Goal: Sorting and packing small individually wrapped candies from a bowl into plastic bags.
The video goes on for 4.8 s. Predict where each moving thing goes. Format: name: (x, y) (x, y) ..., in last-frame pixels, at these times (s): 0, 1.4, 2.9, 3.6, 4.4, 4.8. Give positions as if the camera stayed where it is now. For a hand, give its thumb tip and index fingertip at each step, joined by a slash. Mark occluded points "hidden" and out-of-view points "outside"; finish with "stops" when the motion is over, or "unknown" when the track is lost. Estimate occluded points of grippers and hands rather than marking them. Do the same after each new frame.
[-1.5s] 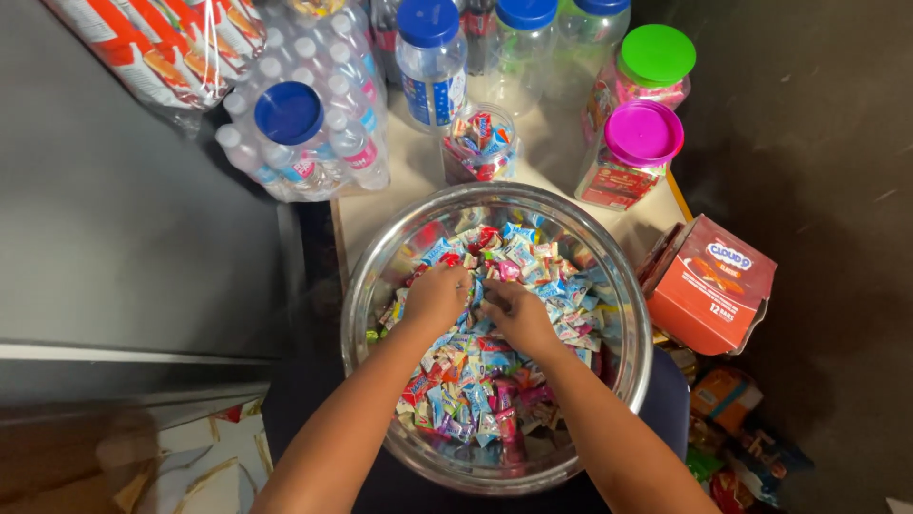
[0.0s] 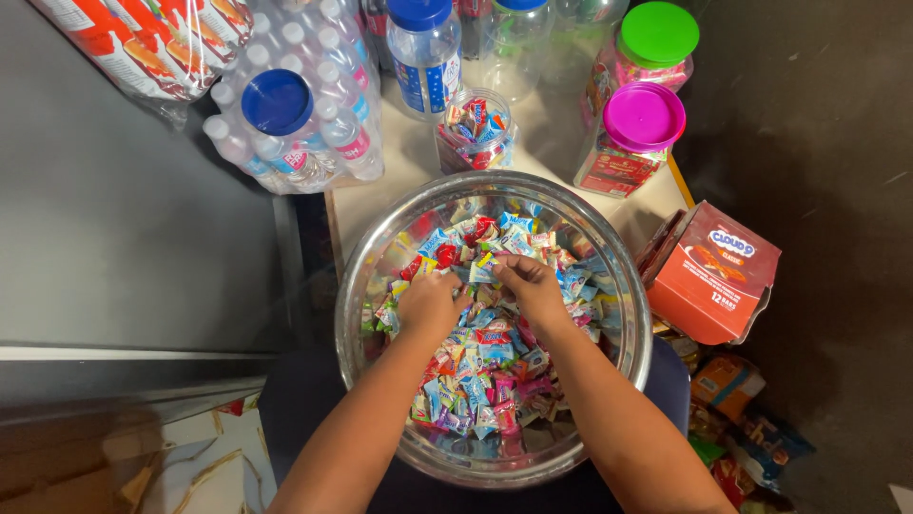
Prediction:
green and yellow wrapped candies: (485, 266) (486, 115) (472, 130) stops
left hand: (469, 300)/(458, 289) (467, 126)/(459, 119) (466, 291)/(471, 266) (448, 267)/(455, 256) (453, 277)/(454, 267) (472, 283)/(472, 265)
right hand: (497, 268)/(492, 266) (504, 118)/(512, 114) (500, 268)/(494, 257) (490, 281)/(488, 279) (493, 277)/(492, 276) (489, 272)/(484, 269)

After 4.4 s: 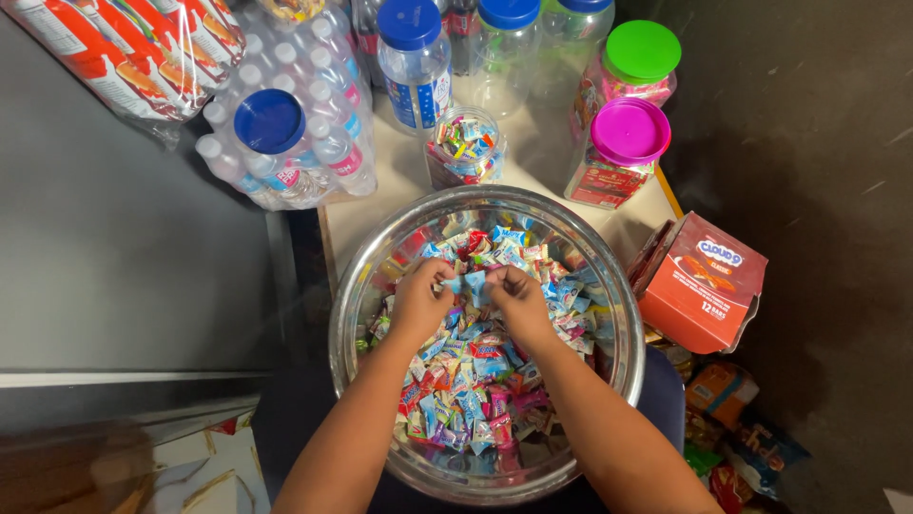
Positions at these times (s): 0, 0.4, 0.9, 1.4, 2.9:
light blue wrapped candy: (475, 286) (469, 282) (470, 273) (514, 258) (491, 192)
left hand: (447, 287)/(448, 277) (466, 293)/(466, 274) (470, 285)/(466, 269) (459, 268)/(457, 251) (460, 193)/(456, 189)
right hand: (487, 286)/(486, 285) (482, 282)/(478, 279) (480, 284)/(476, 278) (519, 268)/(518, 261) (496, 204)/(495, 188)

